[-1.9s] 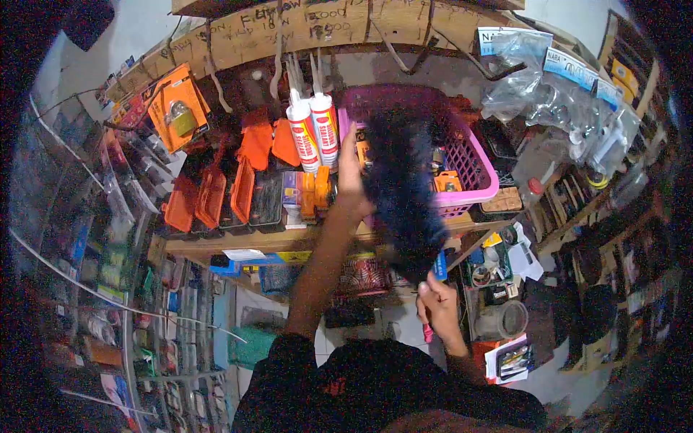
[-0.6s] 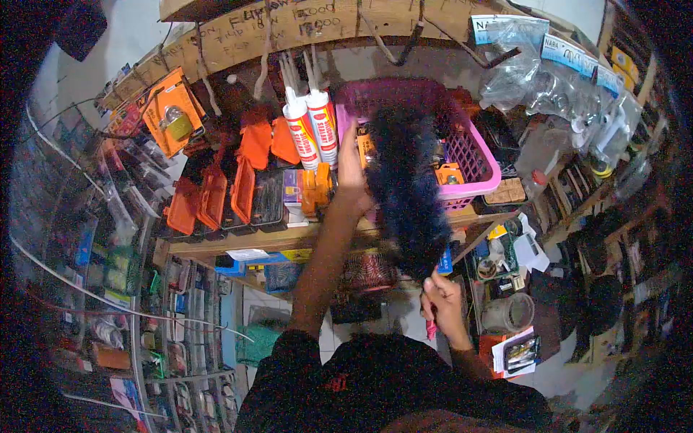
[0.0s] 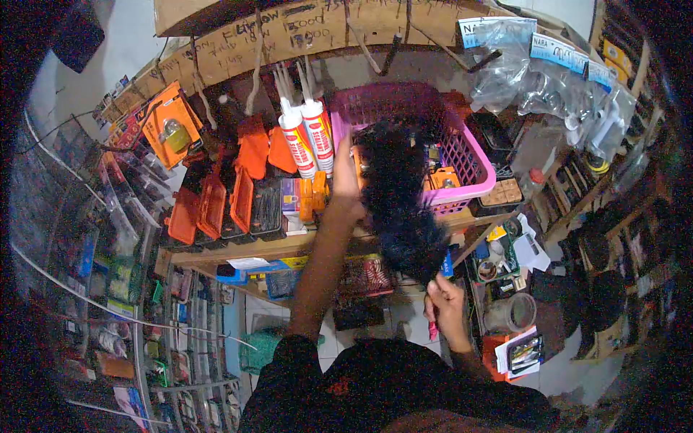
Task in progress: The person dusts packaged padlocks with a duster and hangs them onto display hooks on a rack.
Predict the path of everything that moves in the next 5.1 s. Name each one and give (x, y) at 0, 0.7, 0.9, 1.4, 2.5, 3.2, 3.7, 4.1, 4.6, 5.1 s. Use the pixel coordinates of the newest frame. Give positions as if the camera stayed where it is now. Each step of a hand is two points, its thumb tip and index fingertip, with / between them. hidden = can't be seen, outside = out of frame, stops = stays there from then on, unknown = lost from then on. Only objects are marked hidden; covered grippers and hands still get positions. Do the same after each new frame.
black feather duster with pink handle: (403, 208) (404, 226) (405, 198) (398, 235) (378, 225) (379, 232) (378, 233) (378, 233) (383, 224) (445, 182)
brass padlock on orange card: (358, 162) (374, 157) (365, 167) (379, 161) (390, 149) (384, 154) (385, 152) (386, 152) (389, 142) (381, 166)
left hand: (344, 131)/(375, 129) (351, 126)/(398, 134) (355, 130)/(380, 135) (353, 126)/(405, 137) (348, 128)/(391, 131) (344, 125)/(387, 126) (361, 123)/(409, 133) (340, 122)/(384, 122) (338, 124)/(379, 123) (350, 129)/(402, 134)
right hand: (429, 284)/(425, 295) (417, 296)/(414, 303) (416, 279)/(414, 292) (403, 297)/(403, 306) (390, 289)/(388, 294) (391, 297)/(391, 306) (391, 298)/(390, 307) (390, 301)/(388, 306) (402, 295)/(403, 305) (453, 258)/(449, 252)

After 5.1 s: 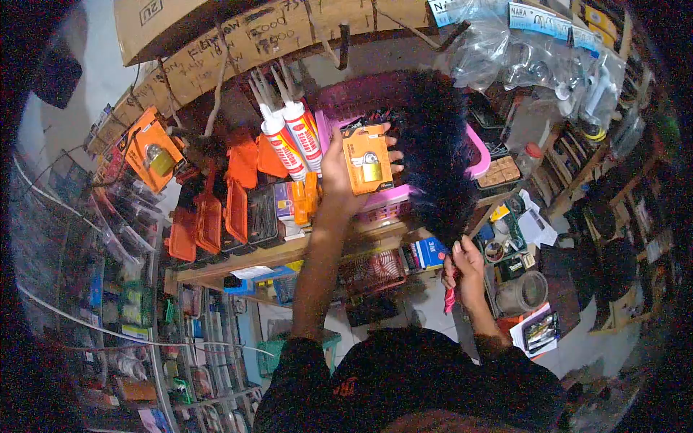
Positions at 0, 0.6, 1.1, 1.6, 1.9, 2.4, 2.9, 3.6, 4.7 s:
black feather duster with pink handle: (437, 168) (443, 163) (447, 147) (437, 138) (429, 128) (413, 128) (409, 129) (410, 129) (427, 124)
brass padlock on orange card: (368, 160) (370, 161) (372, 162) (372, 163) (372, 161) (341, 186) (151, 210) (111, 216) (151, 194)
left hand: (332, 127)/(385, 125) (336, 125)/(390, 126) (340, 124)/(393, 127) (339, 124)/(392, 128) (341, 123)/(393, 128) (342, 161)/(348, 147) (120, 193)/(132, 175) (83, 201)/(94, 187) (132, 203)/(146, 173)
right hand: (454, 246)/(450, 239) (454, 240)/(453, 235) (478, 223)/(473, 199) (463, 158)/(452, 156) (447, 131)/(445, 145) (431, 138)/(440, 154) (430, 137)/(443, 154) (430, 136)/(445, 152) (436, 139)/(444, 156)

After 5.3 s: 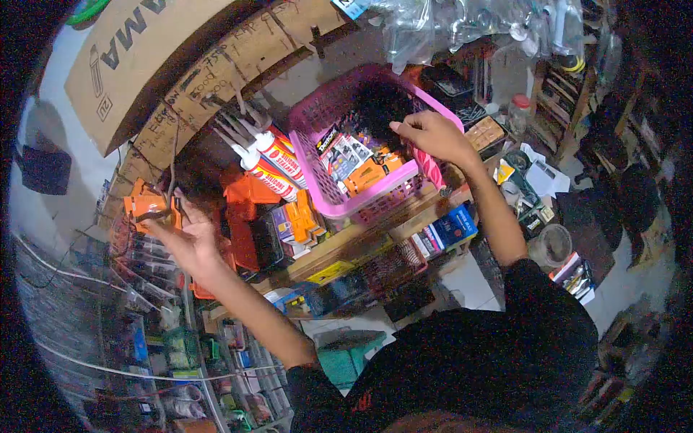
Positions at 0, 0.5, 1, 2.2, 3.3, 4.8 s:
black feather duster with pink handle: (390, 110) (385, 110) (384, 109) (384, 111) (382, 115) (388, 196)
brass padlock on orange card: (152, 209) (152, 224) stops
brass padlock on orange card: (366, 176) (366, 176) (372, 172) (319, 140) (318, 137) (336, 130)
left hand: (144, 223)/(157, 197) (277, 162)/(302, 157) (370, 185)/(371, 159) (296, 129)/(301, 125) (315, 137)/(323, 112) (310, 142)/(336, 129)
right hand: (396, 126)/(414, 140) (398, 118)/(412, 136) (398, 118)/(413, 135) (393, 122)/(411, 136) (393, 127)/(411, 136) (440, 264)/(432, 249)

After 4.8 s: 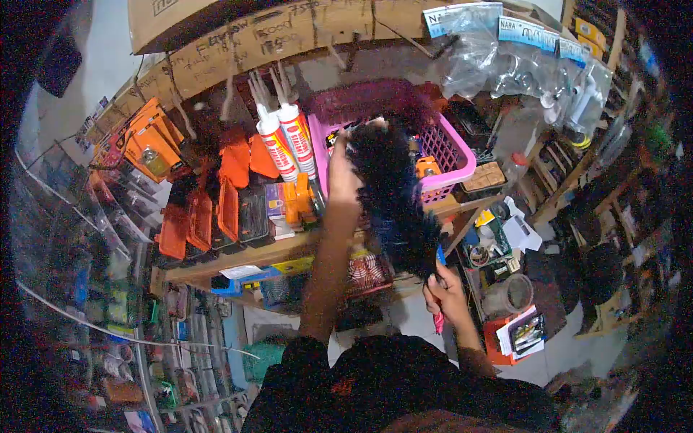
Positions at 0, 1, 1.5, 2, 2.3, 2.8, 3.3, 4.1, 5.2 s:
black feather duster with pink handle: (394, 204) (383, 215) (417, 194) (402, 203) (404, 203) (390, 211) (397, 213) (426, 188) (417, 192)
brass padlock on orange card: (374, 126) (387, 137) (388, 155) (384, 158) (376, 151) (381, 135) (375, 136) (382, 153) (382, 155)
left hand: (344, 128)/(372, 126) (360, 124)/(396, 131) (368, 126)/(397, 128) (376, 126)/(400, 129) (358, 127)/(381, 127) (355, 126)/(378, 126) (333, 128)/(354, 123) (353, 124)/(384, 125) (360, 123)/(393, 124)
right hand: (427, 278)/(420, 264) (436, 276)/(430, 268) (446, 263)/(441, 263) (442, 267)/(436, 258) (449, 266)/(443, 256) (446, 268)/(439, 261) (447, 279)/(438, 269) (452, 264)/(445, 258) (450, 264)/(444, 258)

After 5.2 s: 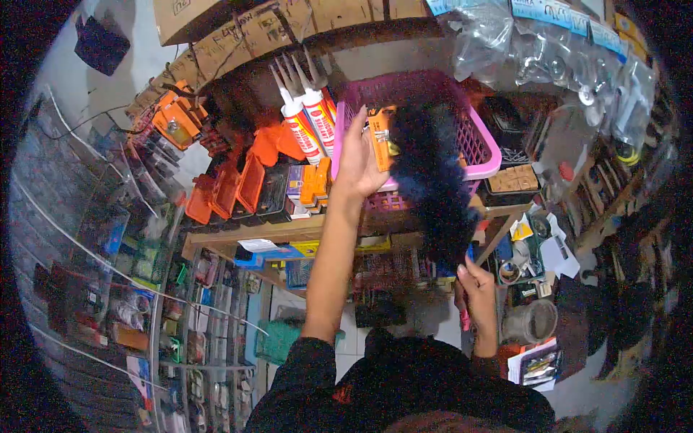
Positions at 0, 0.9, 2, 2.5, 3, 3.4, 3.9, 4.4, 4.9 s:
black feather duster with pink handle: (435, 186) (416, 193) (394, 199) (388, 205) (390, 201) (400, 206) (390, 206) (404, 183) (416, 183)
brass padlock on orange card: (383, 137) (392, 111) (399, 113) (396, 118) (396, 114) (392, 122) (392, 118) (385, 127) (378, 137)
left hand: (360, 104)/(396, 106) (365, 105)/(397, 105) (367, 104)/(401, 110) (366, 106)/(399, 110) (361, 107)/(395, 109) (375, 106)/(388, 109) (368, 104)/(399, 103) (367, 105)/(405, 111) (362, 108)/(400, 113)
right hand: (460, 271)/(456, 263) (461, 266)/(456, 272) (411, 283)/(408, 293) (408, 292)/(404, 298) (407, 287)/(401, 293) (411, 289)/(407, 299) (403, 287)/(403, 296) (421, 266)/(416, 279) (431, 268)/(426, 283)

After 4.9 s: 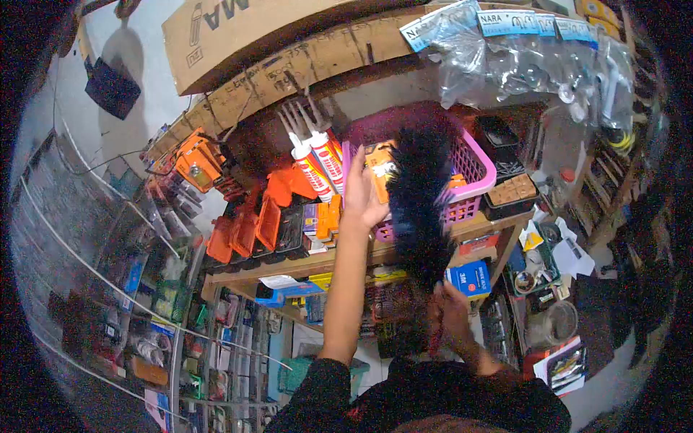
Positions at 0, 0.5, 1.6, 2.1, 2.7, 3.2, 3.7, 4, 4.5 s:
black feather duster with pink handle: (420, 208) (390, 222) (395, 221) (410, 215) (399, 220) (400, 218) (395, 223) stops
brass padlock on orange card: (380, 170) (395, 150) (396, 144) hidden hidden hidden (395, 144) stops
right hand: (442, 283)/(440, 298) (428, 292)/(429, 303) (431, 293)/(431, 303) (432, 292)/(433, 299) (431, 293)/(431, 303) (430, 292)/(431, 304) (427, 296)/(430, 308) (431, 294)/(433, 307) (427, 299)/(432, 310)

